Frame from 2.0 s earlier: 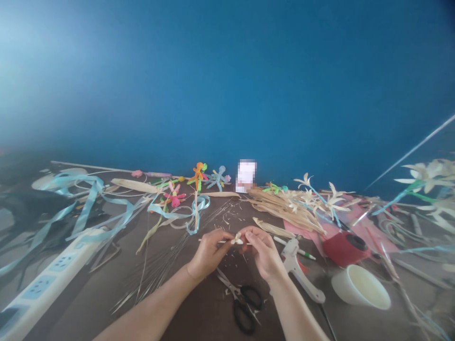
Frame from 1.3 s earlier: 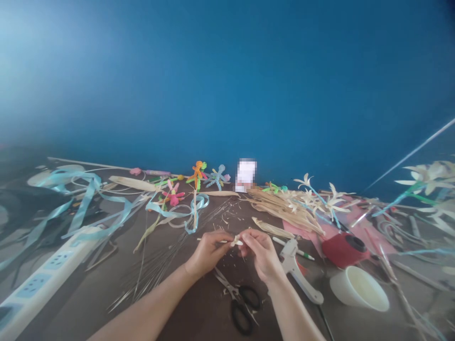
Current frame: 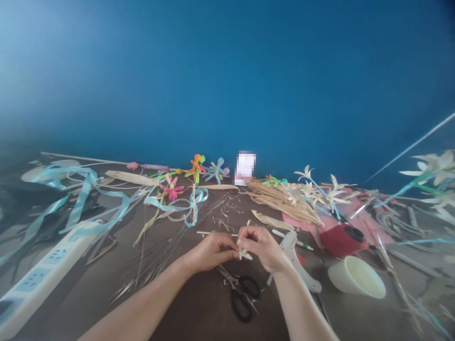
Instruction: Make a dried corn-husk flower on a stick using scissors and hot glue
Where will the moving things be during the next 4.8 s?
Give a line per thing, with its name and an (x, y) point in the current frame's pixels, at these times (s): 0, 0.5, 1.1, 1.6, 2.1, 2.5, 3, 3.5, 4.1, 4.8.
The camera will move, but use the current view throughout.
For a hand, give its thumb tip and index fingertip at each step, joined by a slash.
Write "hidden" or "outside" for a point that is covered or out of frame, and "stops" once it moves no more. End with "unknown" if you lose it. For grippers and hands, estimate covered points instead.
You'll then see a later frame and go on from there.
small corn-husk flower: (243, 253) (244, 257) (235, 235) (233, 233) (232, 233) (236, 237) (236, 234) (234, 233) (238, 241) (232, 232)
left hand: (240, 256)/(242, 259) (241, 258)/(242, 262) (233, 236)/(235, 240) (231, 236)/(233, 238) (231, 236)/(233, 237) (234, 239)/(236, 243) (231, 238)/(235, 241) (230, 236)/(234, 238) (232, 242)/(238, 244) (228, 235)/(231, 234)
right hand: (239, 242)/(243, 248) (237, 242)/(241, 248) (242, 234)/(244, 242) (243, 235)/(246, 242) (246, 232)/(245, 236) (240, 232)/(241, 237) (243, 230)/(244, 235) (239, 233)/(240, 236) (239, 234)/(243, 239) (243, 233)/(246, 236)

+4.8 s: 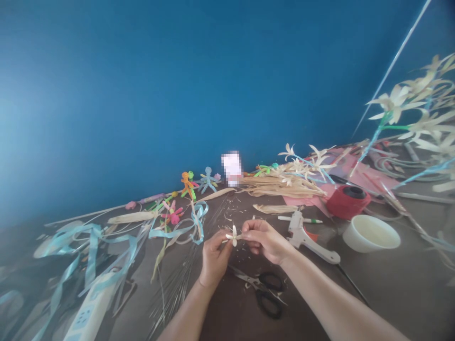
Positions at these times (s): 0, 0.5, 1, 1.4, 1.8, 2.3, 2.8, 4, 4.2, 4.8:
small corn-husk flower: (235, 237) (232, 234) (232, 232) (232, 233) (232, 231) (231, 234) (232, 230) (226, 228) stops
white hot glue gun: (303, 237) (303, 237) (303, 237) (303, 237) (303, 237) (303, 237) (303, 237) (300, 236) (299, 236) (272, 254)
left hand: (233, 241)/(236, 240) (232, 239)/(234, 238) (232, 238)/(235, 238) (232, 237)/(235, 238) (230, 238)/(233, 239) (230, 242)/(238, 238) (230, 236)/(233, 236) stops
right hand: (243, 235)/(248, 236) (244, 232)/(246, 232) (241, 241)/(236, 241) (239, 244)/(237, 252) (236, 250)/(231, 241) (239, 239)/(238, 240) (246, 229)/(246, 223) (308, 249)/(311, 235) (309, 245)/(308, 235) (280, 272)/(269, 273)

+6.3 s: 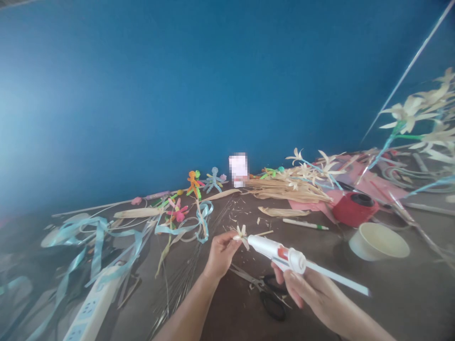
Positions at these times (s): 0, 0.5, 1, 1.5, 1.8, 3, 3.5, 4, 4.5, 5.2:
white hot glue gun: (279, 256) (279, 257) (280, 259) (281, 262) (281, 264) (305, 246) (300, 241) stops
right hand: (286, 270)/(279, 283) (288, 272)/(279, 271) (289, 276)/(278, 268) (288, 279)/(280, 279) (288, 281)/(281, 281) (320, 259)/(314, 244) (289, 259)/(280, 241) (255, 242)/(251, 235) (248, 248)/(245, 246) (250, 247)/(248, 249)

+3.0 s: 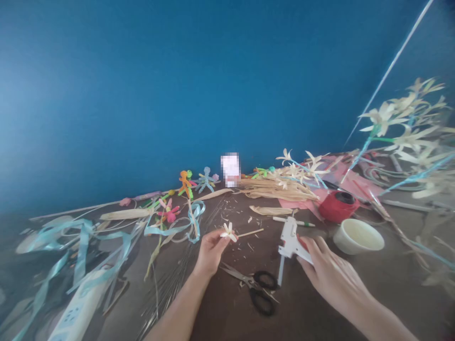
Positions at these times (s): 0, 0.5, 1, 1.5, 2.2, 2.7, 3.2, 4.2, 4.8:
small corn-husk flower: (229, 232) (229, 232) (230, 234) (234, 237) (236, 241) (226, 231) (201, 217) (209, 220) (210, 221)
left hand: (230, 237)/(234, 238) (229, 237)/(234, 237) (229, 239)/(230, 238) (233, 241)/(237, 240) (234, 243)/(238, 241) (227, 236)/(229, 236) (207, 224)/(207, 223) (213, 226)/(213, 224) (214, 227)/(214, 227)
right hand: (306, 255)/(301, 241) (277, 256)/(268, 239) (245, 241)/(242, 234) (238, 247)/(235, 245) (240, 246)/(238, 247) (240, 245)/(238, 241) (254, 241)/(250, 246) (258, 216)/(255, 215) (236, 225)/(234, 226)

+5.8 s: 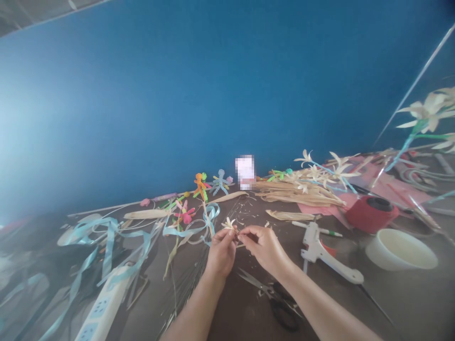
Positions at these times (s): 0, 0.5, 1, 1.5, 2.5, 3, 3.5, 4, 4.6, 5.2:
white hot glue gun: (317, 248) (317, 248) (317, 248) (317, 248) (317, 248) (317, 248) (317, 248) (317, 248) (315, 248) (289, 264)
left hand: (234, 232)/(232, 231) (233, 232)/(232, 232) (233, 233)/(231, 233) (233, 233)/(231, 234) (230, 230)/(229, 233) (233, 233)/(232, 233) (240, 238)/(239, 235) (239, 234)/(239, 237) (236, 233)/(234, 233) (240, 234)/(241, 236)
right hand: (242, 235)/(239, 241) (242, 236)/(239, 241) (242, 237)/(240, 243) (243, 237)/(240, 244) (240, 241)/(237, 243) (242, 238)/(237, 237) (243, 236)/(243, 240) (245, 238)/(242, 239) (322, 259)/(321, 244) (293, 283)/(279, 279)

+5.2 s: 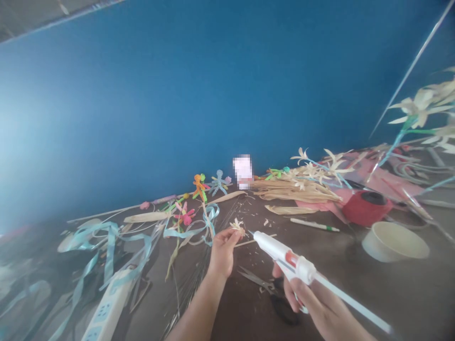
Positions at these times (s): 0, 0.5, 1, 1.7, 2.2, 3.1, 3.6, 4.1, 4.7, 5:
white hot glue gun: (287, 260) (278, 255) (277, 255) (277, 257) (277, 257) (278, 260) (276, 262) (276, 263) (311, 237) (302, 238)
right hand: (291, 277)/(278, 275) (284, 269)/(273, 276) (284, 270)/(275, 277) (284, 275)/(275, 268) (284, 277)/(274, 273) (287, 278)/(275, 274) (284, 278)/(276, 274) (287, 280)/(283, 278) (325, 250)/(319, 235) (278, 253)/(271, 240)

